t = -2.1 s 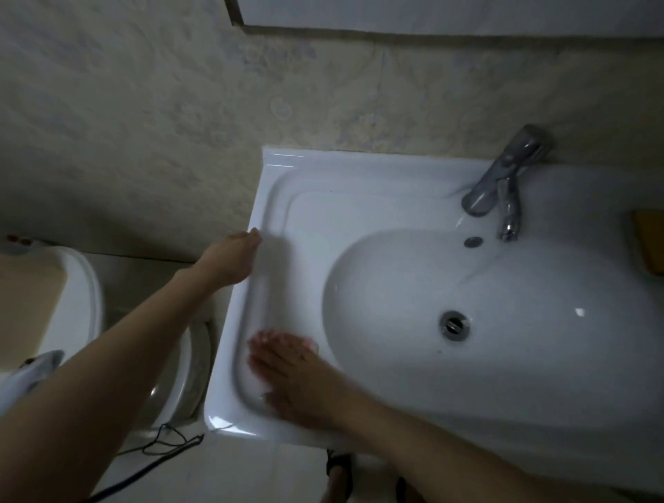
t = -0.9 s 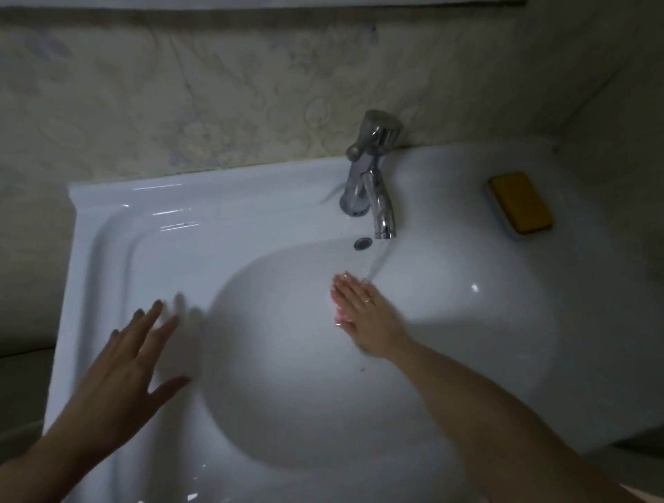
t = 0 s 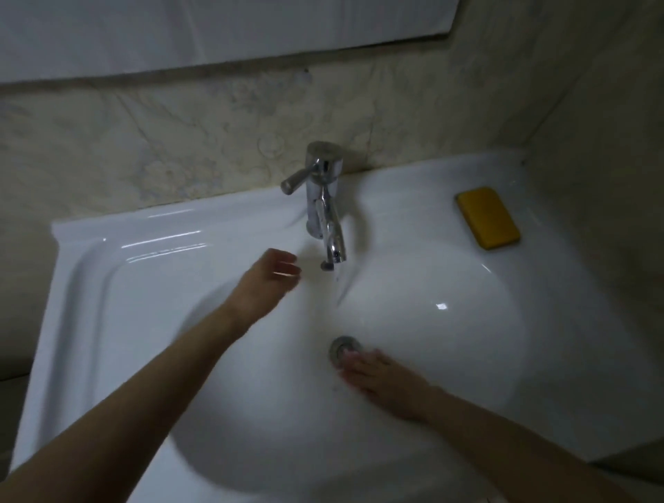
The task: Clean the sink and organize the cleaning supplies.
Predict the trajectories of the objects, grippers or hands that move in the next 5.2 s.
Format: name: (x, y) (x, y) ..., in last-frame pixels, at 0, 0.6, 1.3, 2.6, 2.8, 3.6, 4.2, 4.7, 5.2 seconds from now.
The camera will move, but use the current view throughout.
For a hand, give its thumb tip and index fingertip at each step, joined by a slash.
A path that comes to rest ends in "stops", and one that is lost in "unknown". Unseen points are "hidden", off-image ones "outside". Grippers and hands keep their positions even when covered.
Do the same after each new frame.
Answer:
pink and white striped cloth: (358, 365) (346, 320) (331, 293) (345, 291) (355, 291) (376, 303) (408, 273) (471, 334) (529, 406)
chrome faucet lever: (304, 174) (311, 176) (321, 168) (311, 170) (311, 169) (312, 167) stops
left hand: (299, 278)/(300, 263) (321, 162)/(321, 185) (330, 151)/(330, 177) (312, 156)/(308, 199) (312, 155)/(307, 200) (315, 154)/(309, 198) (313, 155)/(305, 201) (315, 157)/(307, 206) (308, 147)/(304, 193)
right hand: (360, 390)/(345, 373) (334, 310)/(335, 316) (329, 281)/(326, 279) (344, 286)/(339, 287) (353, 286)/(350, 287) (362, 321)/(364, 286) (414, 281)/(397, 262) (460, 352)/(458, 343) (521, 452)/(487, 419)

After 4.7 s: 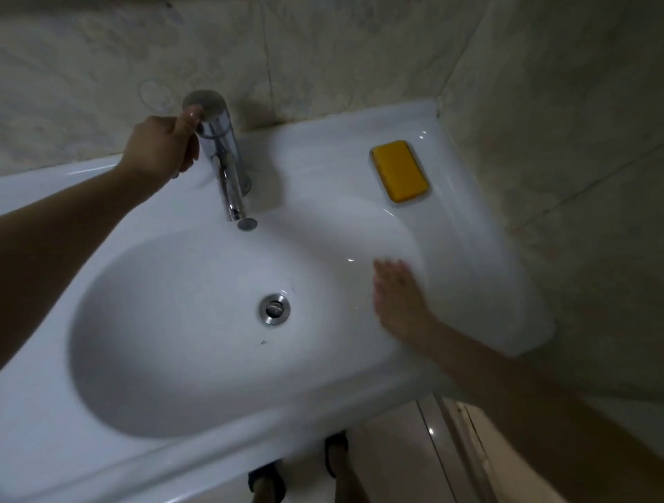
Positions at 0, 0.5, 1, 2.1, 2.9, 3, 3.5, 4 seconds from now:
pink and white striped cloth: (386, 282) (421, 338) (211, 427) (349, 197) (215, 210) (169, 202) (23, 405) (126, 445)
chrome faucet lever: (193, 116) (191, 116) (193, 114) (190, 137) (200, 132) stops
left hand: (197, 107)/(198, 162) (186, 96)/(199, 148) (196, 105)/(196, 156) (154, 127)/(184, 151) (55, 332)/(70, 325) (31, 335)/(48, 328) outside (11, 369)/(33, 367)
right hand: (374, 298)/(377, 291) (410, 376)/(386, 352) (202, 447)/(201, 429) (345, 219)/(335, 190) (208, 233)/(188, 210) (145, 229)/(144, 204) (37, 410)/(10, 423) outside/(98, 458)

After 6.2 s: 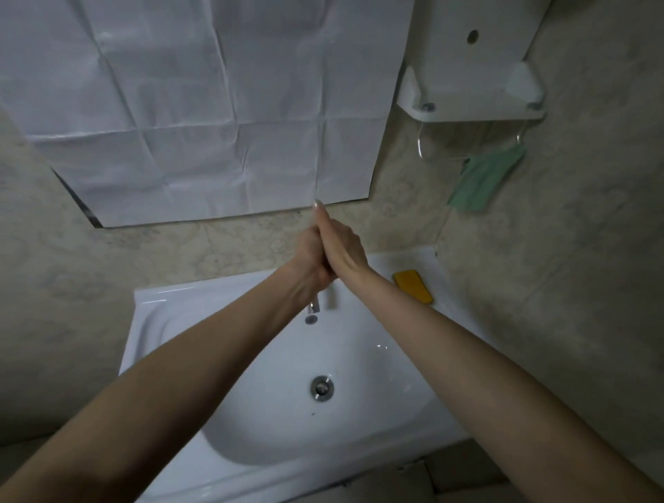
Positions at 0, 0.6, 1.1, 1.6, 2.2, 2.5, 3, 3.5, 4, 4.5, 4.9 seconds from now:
pink and white striped cloth: hidden hidden (326, 275) (353, 291) (360, 281) (359, 277) (417, 195) (467, 185) (524, 160) (507, 174) (517, 159)
left hand: (344, 243)/(351, 268) (289, 253)/(295, 257) (304, 220)/(343, 257) (250, 282)/(261, 285) (263, 282)/(275, 287) (321, 261)/(321, 263) (382, 205)/(372, 206) (452, 137)/(444, 153) (458, 145)/(445, 148) (421, 162)/(417, 171) (449, 140)/(439, 143)
right hand: (316, 201)/(309, 233) (329, 226)/(327, 255) (307, 255)/(310, 248) (353, 288)/(341, 283) (367, 265)/(364, 265) (367, 266)/(361, 260) (400, 216)/(404, 196) (467, 176)/(465, 154) (479, 162)/(479, 152) (488, 180)/(504, 183) (474, 143)/(480, 130)

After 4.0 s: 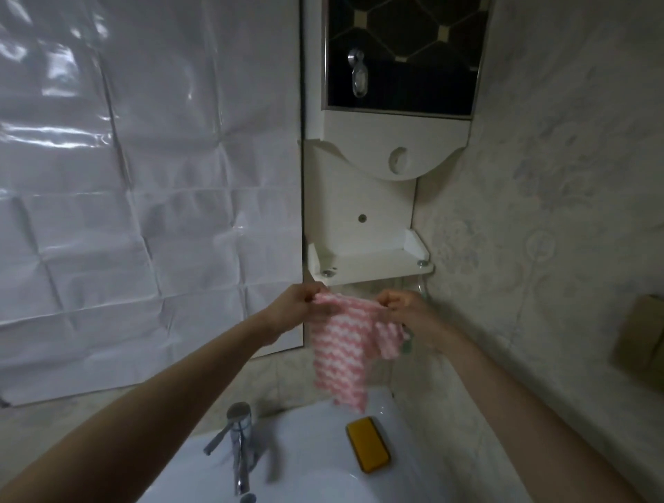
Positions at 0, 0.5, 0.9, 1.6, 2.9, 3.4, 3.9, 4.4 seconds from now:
pink and white striped cloth: (348, 344) (360, 345) (367, 331) (362, 326) (321, 322) (321, 322) (321, 322) (356, 328)
soap dish with yellow soap: (368, 444) (368, 444) (368, 444) (368, 444) (343, 314) (361, 254) stops
left hand: (340, 310)/(333, 311) (322, 321)/(321, 328) (347, 299)/(340, 301) (338, 339)/(344, 326) (268, 382)/(276, 377) (247, 390)/(251, 398) (266, 366)/(284, 350) (371, 322)/(368, 315)
right hand: (367, 320)/(367, 311) (391, 330)/(404, 332) (368, 300)/(370, 290) (375, 333)/(373, 324) (334, 349)/(337, 271) (380, 271)/(350, 242) (382, 256)/(373, 255) (386, 319)/(381, 310)

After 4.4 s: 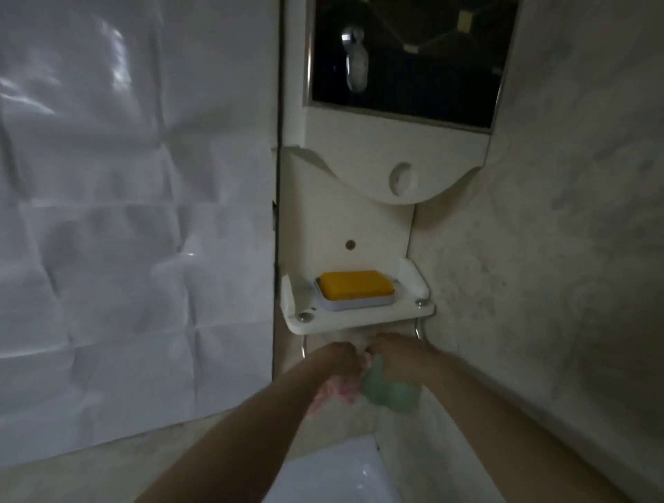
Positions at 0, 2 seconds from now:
left hand: (357, 374)/(353, 361) (387, 364)/(412, 374)
right hand: (375, 368)/(369, 354) (408, 392)/(411, 374)

